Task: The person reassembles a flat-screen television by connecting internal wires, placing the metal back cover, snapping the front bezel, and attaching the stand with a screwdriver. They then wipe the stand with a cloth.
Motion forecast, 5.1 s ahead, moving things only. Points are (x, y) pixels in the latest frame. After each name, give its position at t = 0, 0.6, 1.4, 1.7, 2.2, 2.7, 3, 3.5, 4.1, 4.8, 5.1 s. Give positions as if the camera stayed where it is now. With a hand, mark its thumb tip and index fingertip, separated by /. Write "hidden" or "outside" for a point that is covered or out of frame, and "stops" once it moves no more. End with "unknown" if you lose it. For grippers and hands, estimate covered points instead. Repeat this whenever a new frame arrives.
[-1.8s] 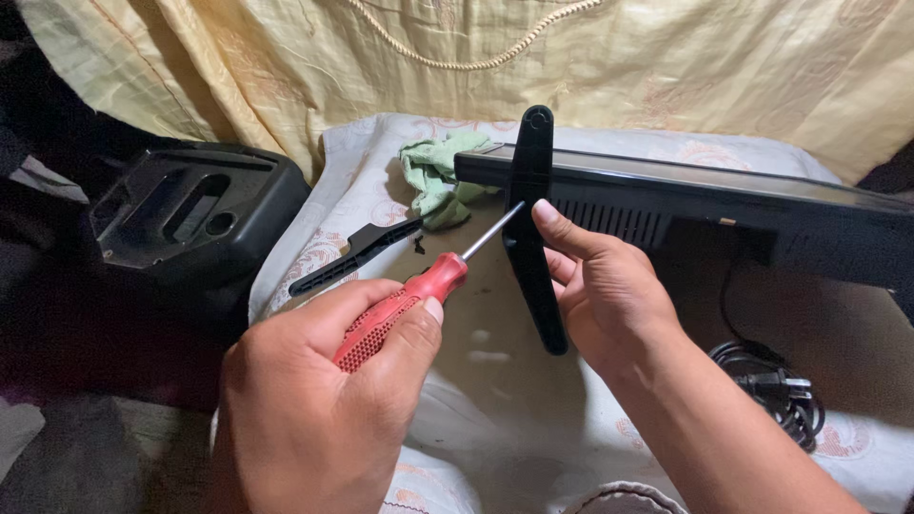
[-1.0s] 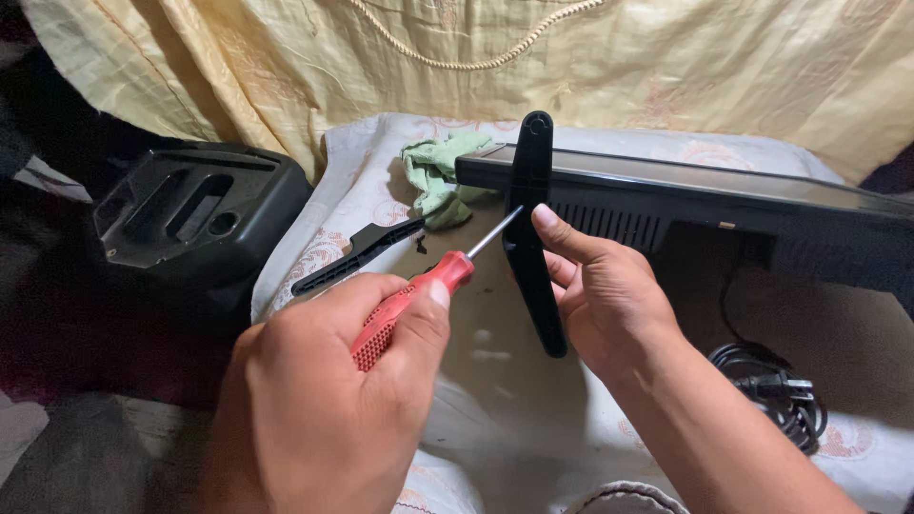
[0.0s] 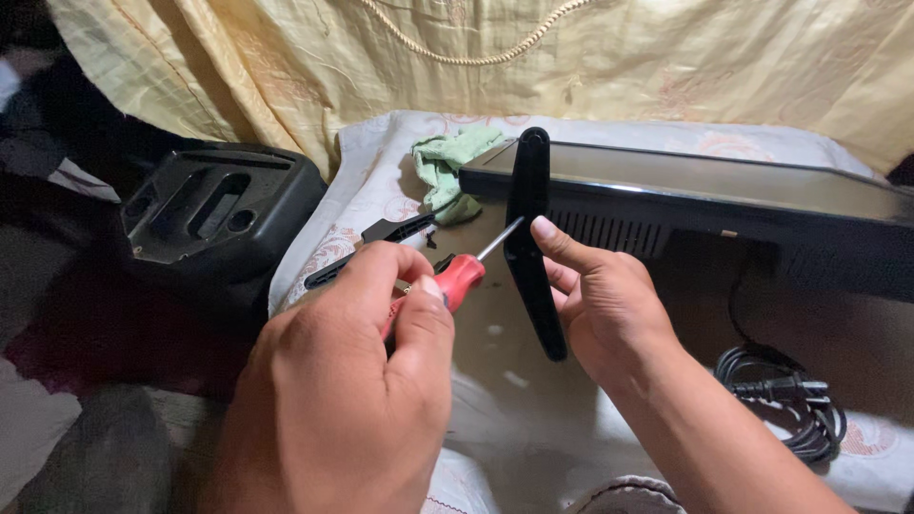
red-handled screwdriver: (447, 286) (452, 302) (440, 334) (445, 317) (444, 312) (442, 306) (435, 305) (437, 300) (444, 297) (438, 295) (448, 297)
black plastic stand leg: (524, 244) (520, 249) (519, 255) (517, 256) (515, 258) stops
black flat-screen television: (697, 208) (692, 210) (689, 215) (685, 216) stops
left hand: (438, 284)/(426, 275) (450, 347)/(445, 290) (413, 316)/(449, 329) (450, 332)/(449, 342) (447, 324)/(444, 363) (430, 318)/(424, 327) (444, 331)/(428, 330) (449, 321)/(419, 288) (456, 320)/(427, 285) (447, 309)/(415, 285) (439, 278)/(419, 318)
right hand: (545, 224)/(528, 242) (539, 228)/(522, 248) (539, 237)/(522, 256) (535, 239)/(522, 258) (533, 243)/(520, 262) (532, 243)/(517, 263) (531, 243)/(518, 262) (532, 243)/(517, 264) (529, 246)/(517, 268) stops

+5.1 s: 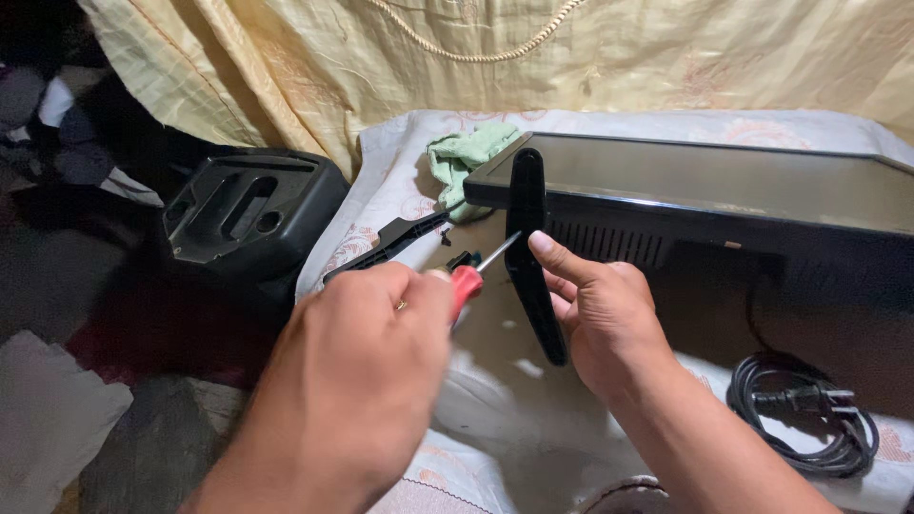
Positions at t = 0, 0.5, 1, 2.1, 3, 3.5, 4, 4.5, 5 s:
red-handled screwdriver: (457, 291) (439, 298) (438, 292) (453, 346) (460, 315) (447, 328) (445, 327) (469, 300) (464, 300)
left hand: (447, 272)/(430, 311) (452, 312)/(432, 310) (456, 307)/(447, 298) (447, 319)/(478, 338) (469, 334)/(457, 332) (441, 300)/(455, 327) (466, 289)/(467, 316) (481, 302)/(482, 361) (489, 300)/(485, 359)

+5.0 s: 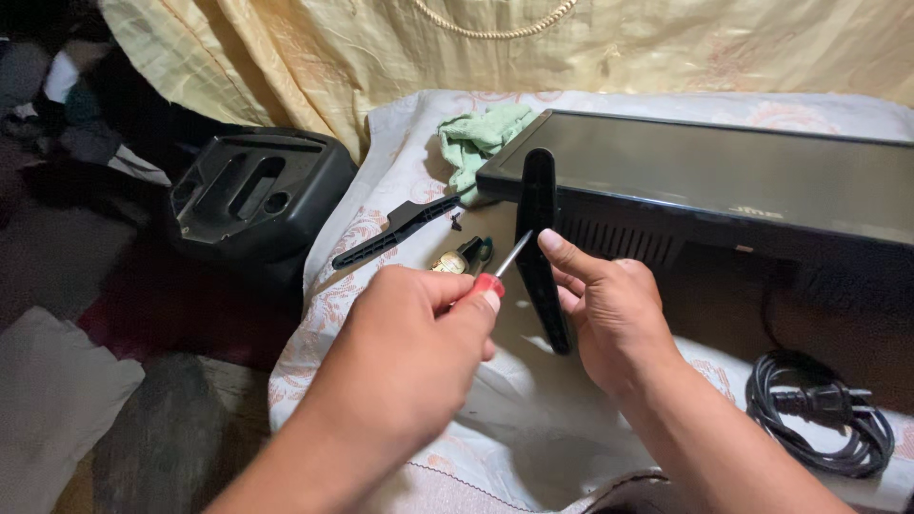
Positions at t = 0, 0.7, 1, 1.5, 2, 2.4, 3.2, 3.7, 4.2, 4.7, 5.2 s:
red-handled screwdriver: (480, 290) (441, 302) (379, 304) (357, 284) (393, 236) (365, 290) (365, 290) (365, 290) (365, 290) (378, 279) (377, 277)
black flat-screen television: (713, 198) (717, 198) (718, 197) (734, 197) (739, 189) stops
left hand: (498, 287)/(493, 347) (491, 290)/(472, 336) (440, 302)/(427, 342) (382, 291)/(375, 297) (399, 257)/(386, 264) (443, 211)/(446, 214) (452, 203)/(448, 205) (488, 271)/(487, 282) (425, 272)/(414, 277) (387, 283)/(383, 279) (384, 288)/(369, 294)
right hand: (552, 238)/(539, 259) (549, 240)/(540, 252) (545, 240)/(540, 249) (554, 260)/(555, 269) (576, 291)/(579, 294) (557, 335)/(568, 347) (560, 332)/(565, 339) (518, 257)/(504, 278) (536, 295)/(525, 308) (551, 305)/(534, 312) (561, 308)/(544, 309)

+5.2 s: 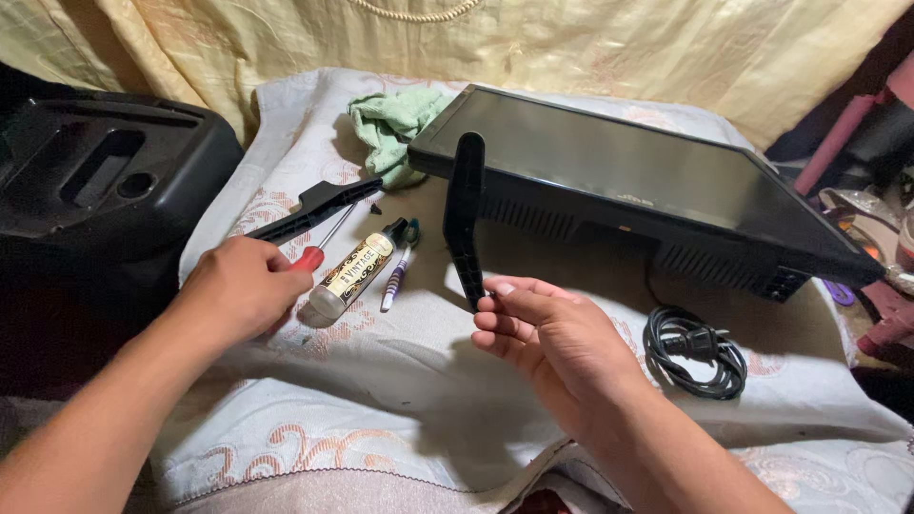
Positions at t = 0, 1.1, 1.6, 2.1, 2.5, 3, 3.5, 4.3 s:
red-handled screwdriver: (306, 263) (420, 352) (446, 374) (448, 381) (450, 395) (428, 393) (406, 372) (416, 338)
small black screw: hidden (540, 247) (551, 257) (548, 261) (543, 269) hidden hidden hidden
left hand: (305, 280)/(286, 288) (409, 378)/(410, 356) (430, 398)/(432, 372) (435, 410)/(432, 385) (436, 437)/(436, 371) (437, 428)/(432, 384) (425, 390)/(418, 361) (424, 347)/(438, 338)
right hand: (503, 284)/(485, 288) (555, 232)/(533, 246) (572, 241)/(545, 251) (562, 245)/(537, 259) (555, 250)/(533, 269) (507, 241)/(486, 258) (464, 243)/(444, 261) (453, 286)/(434, 298)

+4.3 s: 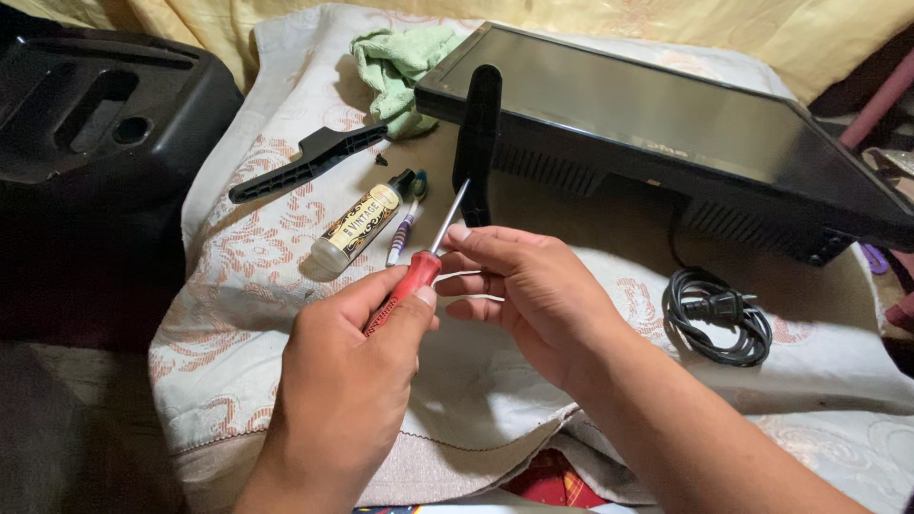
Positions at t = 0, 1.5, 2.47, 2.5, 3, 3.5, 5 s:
left hand: (427, 296)/(442, 287) (345, 306)/(417, 312) (349, 312)/(411, 310) (355, 311)/(411, 311) (422, 344)/(374, 270) (404, 325)/(413, 301) (350, 307)/(406, 294)
right hand: (459, 231)/(438, 245) (446, 233)/(415, 244) (441, 229)/(414, 242) (442, 232)/(415, 242) (437, 224)/(425, 250) (430, 215)/(422, 261) (450, 227)/(428, 242)

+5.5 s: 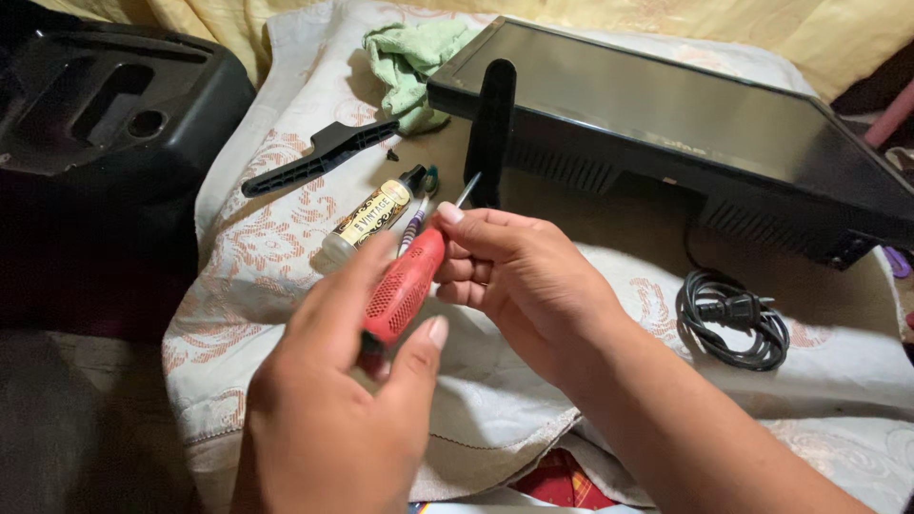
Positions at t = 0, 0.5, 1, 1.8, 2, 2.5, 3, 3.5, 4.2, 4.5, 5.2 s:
red-handled screwdriver: (416, 268) (426, 273) (409, 260) (408, 262) (416, 264) (410, 252) (426, 235) (420, 244) (323, 211) (332, 206) (327, 220)
black plastic stand leg: (484, 158) (484, 158) (484, 158) (484, 158) (484, 158) (484, 158) (488, 156) (487, 158) (491, 160) (500, 173) (502, 181)
left hand: (426, 327)/(382, 241) (397, 305)/(419, 292) (410, 288)/(386, 244) (364, 258)/(410, 280) (395, 273)/(429, 296) (395, 231)/(424, 245) (426, 251)/(446, 257) (408, 254)/(432, 279) (326, 217)/(318, 191) (324, 221)/(323, 194) (373, 121)/(369, 127)
right hand: (453, 210)/(435, 231) (465, 211)/(431, 220) (449, 202)/(436, 224) (453, 212)/(433, 224) (455, 221)/(433, 228) (509, 209)/(507, 202) (494, 226)/(479, 230) (493, 225)/(478, 226) (498, 224)/(482, 231) (506, 207)/(496, 257) (541, 215)/(526, 243)

